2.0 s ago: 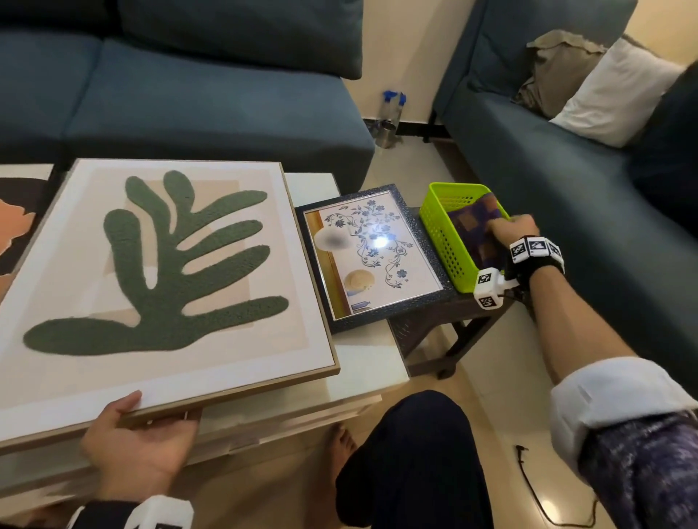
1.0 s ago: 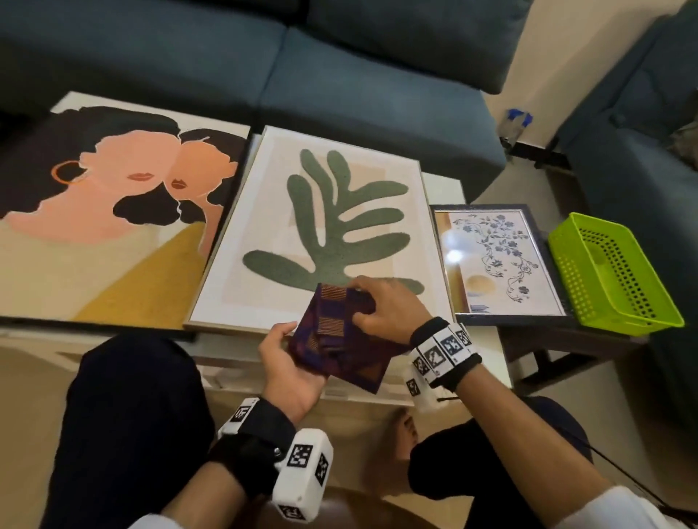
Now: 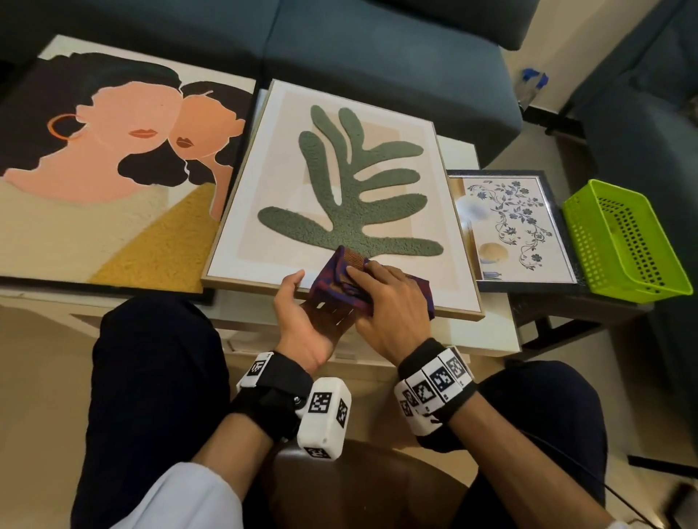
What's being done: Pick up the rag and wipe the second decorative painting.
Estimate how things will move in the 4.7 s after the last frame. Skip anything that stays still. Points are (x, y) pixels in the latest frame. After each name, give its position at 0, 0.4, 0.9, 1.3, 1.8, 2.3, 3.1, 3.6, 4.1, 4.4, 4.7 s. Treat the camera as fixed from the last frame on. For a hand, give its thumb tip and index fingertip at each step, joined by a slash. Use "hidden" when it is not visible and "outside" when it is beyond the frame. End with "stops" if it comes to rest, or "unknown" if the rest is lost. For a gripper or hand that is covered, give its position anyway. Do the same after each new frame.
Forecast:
purple checkered rag: (362, 286) (402, 286) (395, 305) (385, 312) (391, 315) (469, 308) (461, 294) (462, 292) (456, 275) (447, 258) (447, 295)
left hand: (310, 272)/(343, 280) (306, 266)/(331, 270) (306, 276)/(333, 282) (310, 276)/(344, 293) (309, 278)/(339, 289) (312, 279)/(333, 283) (307, 280)/(329, 286) (303, 280)/(326, 287) stops
right hand: (354, 310)/(350, 272) (401, 312)/(387, 273) (393, 339)/(376, 294) (382, 351)/(365, 296) (386, 351)/(371, 301) (466, 333)/(460, 296) (459, 322)/(451, 280) (461, 320)/(452, 277) (460, 305)/(442, 266) (465, 287)/(443, 256) (457, 323)/(435, 282)

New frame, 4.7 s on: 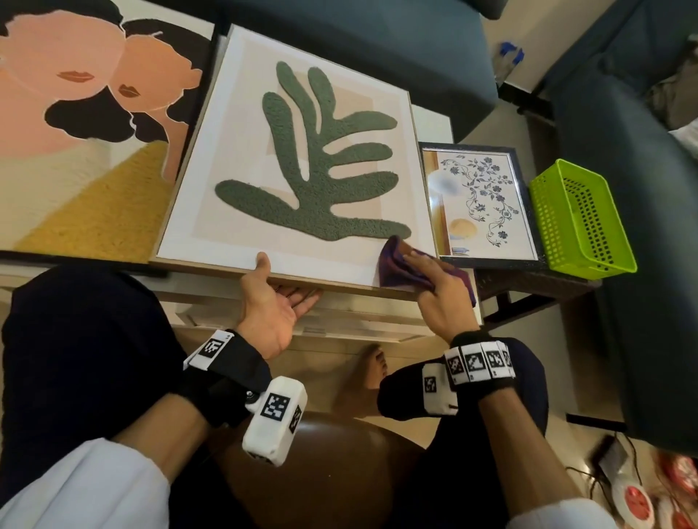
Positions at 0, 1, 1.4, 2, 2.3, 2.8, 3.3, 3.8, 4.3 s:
purple checkered rag: (417, 269) (372, 255) (413, 227) (382, 290) (427, 278) (386, 250) (369, 260) (371, 258) (272, 262)
left hand: (268, 254)/(290, 261) (263, 251)/(288, 258) (266, 251)/(292, 258) (266, 252)/(286, 258) (268, 253)/(291, 260) (268, 252)/(293, 258) (261, 249)/(296, 259) (221, 252)/(281, 266) (191, 260)/(269, 255)
right hand: (424, 297)/(405, 257) (391, 271)/(359, 246) (440, 240)/(412, 220) (377, 321)/(358, 275) (427, 303)/(421, 261) (391, 274)/(370, 241) (369, 294)/(352, 248) (371, 287)/(353, 245) (272, 297)/(244, 248)

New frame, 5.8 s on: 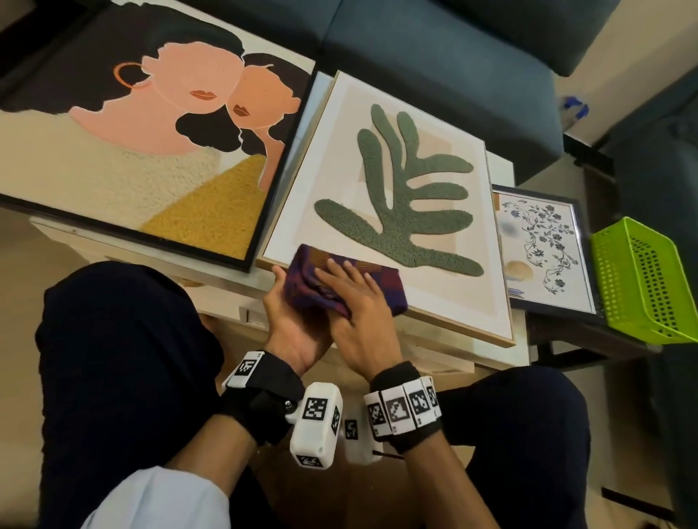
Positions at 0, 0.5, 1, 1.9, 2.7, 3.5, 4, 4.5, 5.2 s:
purple checkered rag: (342, 281) (313, 267) (340, 257) (322, 253) (292, 257) (299, 255) (291, 218) (279, 212) (278, 258)
left hand: (280, 265)/(336, 269) (288, 277)/(324, 265) (282, 267)/(338, 275) (292, 268)/(335, 262) (288, 270)/(341, 272) (290, 272)/(337, 275) (279, 263)/(336, 276) (279, 266)/(339, 279) (298, 274)/(331, 269)
right hand: (334, 313)/(316, 269) (304, 295)/(282, 260) (332, 282)/(323, 241) (321, 282)/(298, 244) (318, 274)/(275, 260) (329, 267)/(285, 256) (311, 240)/(291, 215) (304, 234)/(281, 206) (298, 275)/(269, 250)

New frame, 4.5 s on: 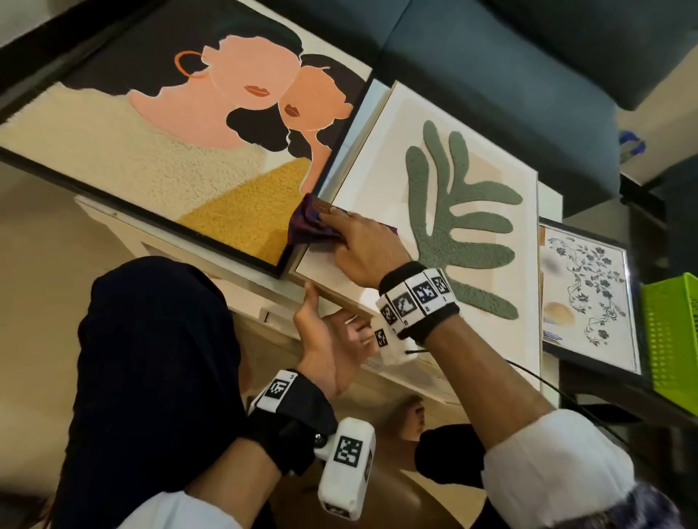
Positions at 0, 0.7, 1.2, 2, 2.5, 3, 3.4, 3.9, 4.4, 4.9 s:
purple checkered rag: (321, 222) (313, 272) (333, 286) (348, 296) (374, 313) (388, 309) (404, 310) (437, 323) (481, 360) (542, 380)
framed green leaf painting: (437, 224) (435, 225) (440, 227) (440, 227) (442, 229) (454, 230) (461, 227) (481, 227) (511, 241) (546, 258)
left hand: (313, 279)/(371, 299) (330, 290)/(364, 288) (324, 296)/(344, 276) (314, 291)/(349, 282) (308, 281)/(360, 289) (314, 274)/(376, 289) (321, 275)/(386, 295) (298, 241)/(338, 249) (401, 226)/(408, 234) (441, 203)/(447, 217)
right hand: (343, 250)/(323, 216) (332, 293)/(305, 262) (341, 313)/(320, 269) (354, 326)/(331, 278) (368, 348)/(353, 293) (360, 333)/(380, 287) (388, 317)/(403, 284) (418, 323)/(435, 294) (463, 352)/(480, 325) (522, 373)/(543, 344)

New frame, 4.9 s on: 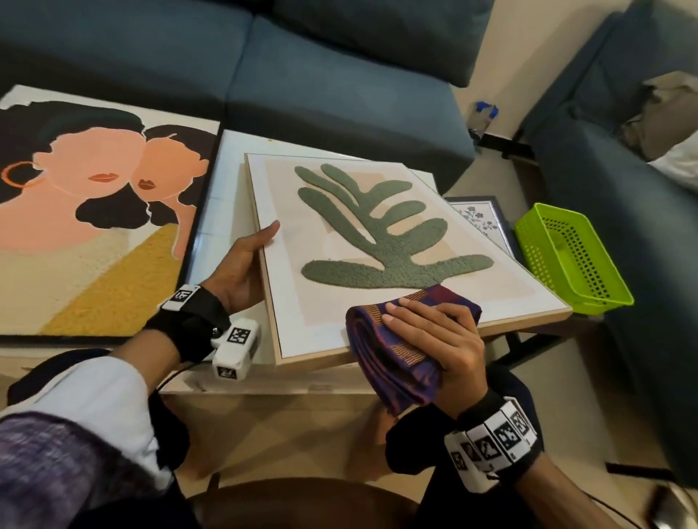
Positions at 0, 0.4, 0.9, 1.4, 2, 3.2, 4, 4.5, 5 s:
purple checkered rag: (408, 344) (465, 344) (476, 409) (516, 476) (491, 492) outside outside outside outside
framed green leaf painting: (378, 240) (392, 236) (298, 278) (314, 365) (314, 379) (286, 400) (270, 398) (253, 401) (250, 398)
left hand: (280, 226)/(299, 234) (305, 223)/(311, 216) (252, 346)/(246, 308) (300, 456)/(281, 426) (343, 499)/(302, 425) (231, 502)/(259, 449) (212, 509)/(253, 459) (213, 511)/(257, 463) (209, 513)/(271, 483)
right hand: (397, 345)/(393, 314) (452, 346)/(454, 311) (463, 413)/(462, 372) (500, 492)/(495, 440) (491, 513)/(472, 457) outside outside outside outside

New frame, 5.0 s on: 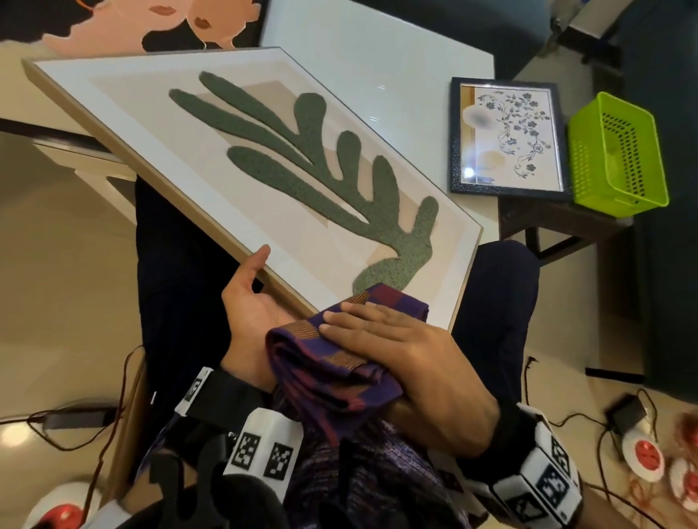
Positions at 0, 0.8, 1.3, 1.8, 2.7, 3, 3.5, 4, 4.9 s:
purple checkered rag: (342, 360) (354, 307) (350, 309) (360, 295) (382, 267) (364, 266) (360, 256) (352, 249) (364, 307)
left hand: (274, 246)/(314, 254) (262, 251)/(301, 246) (268, 250)/(311, 244) (283, 245)/(313, 244) (284, 256)/(308, 243) (283, 257)/(313, 244) (268, 258)/(315, 250) (266, 259)/(317, 251) (266, 262)/(319, 255)
right hand: (346, 372)/(327, 319) (381, 314)/(337, 291) (383, 319)/(335, 293) (399, 311)/(351, 280) (416, 286)/(374, 255) (385, 285)/(359, 257) (385, 278)/(359, 248) (380, 274)/(350, 239) (389, 325)/(344, 289)

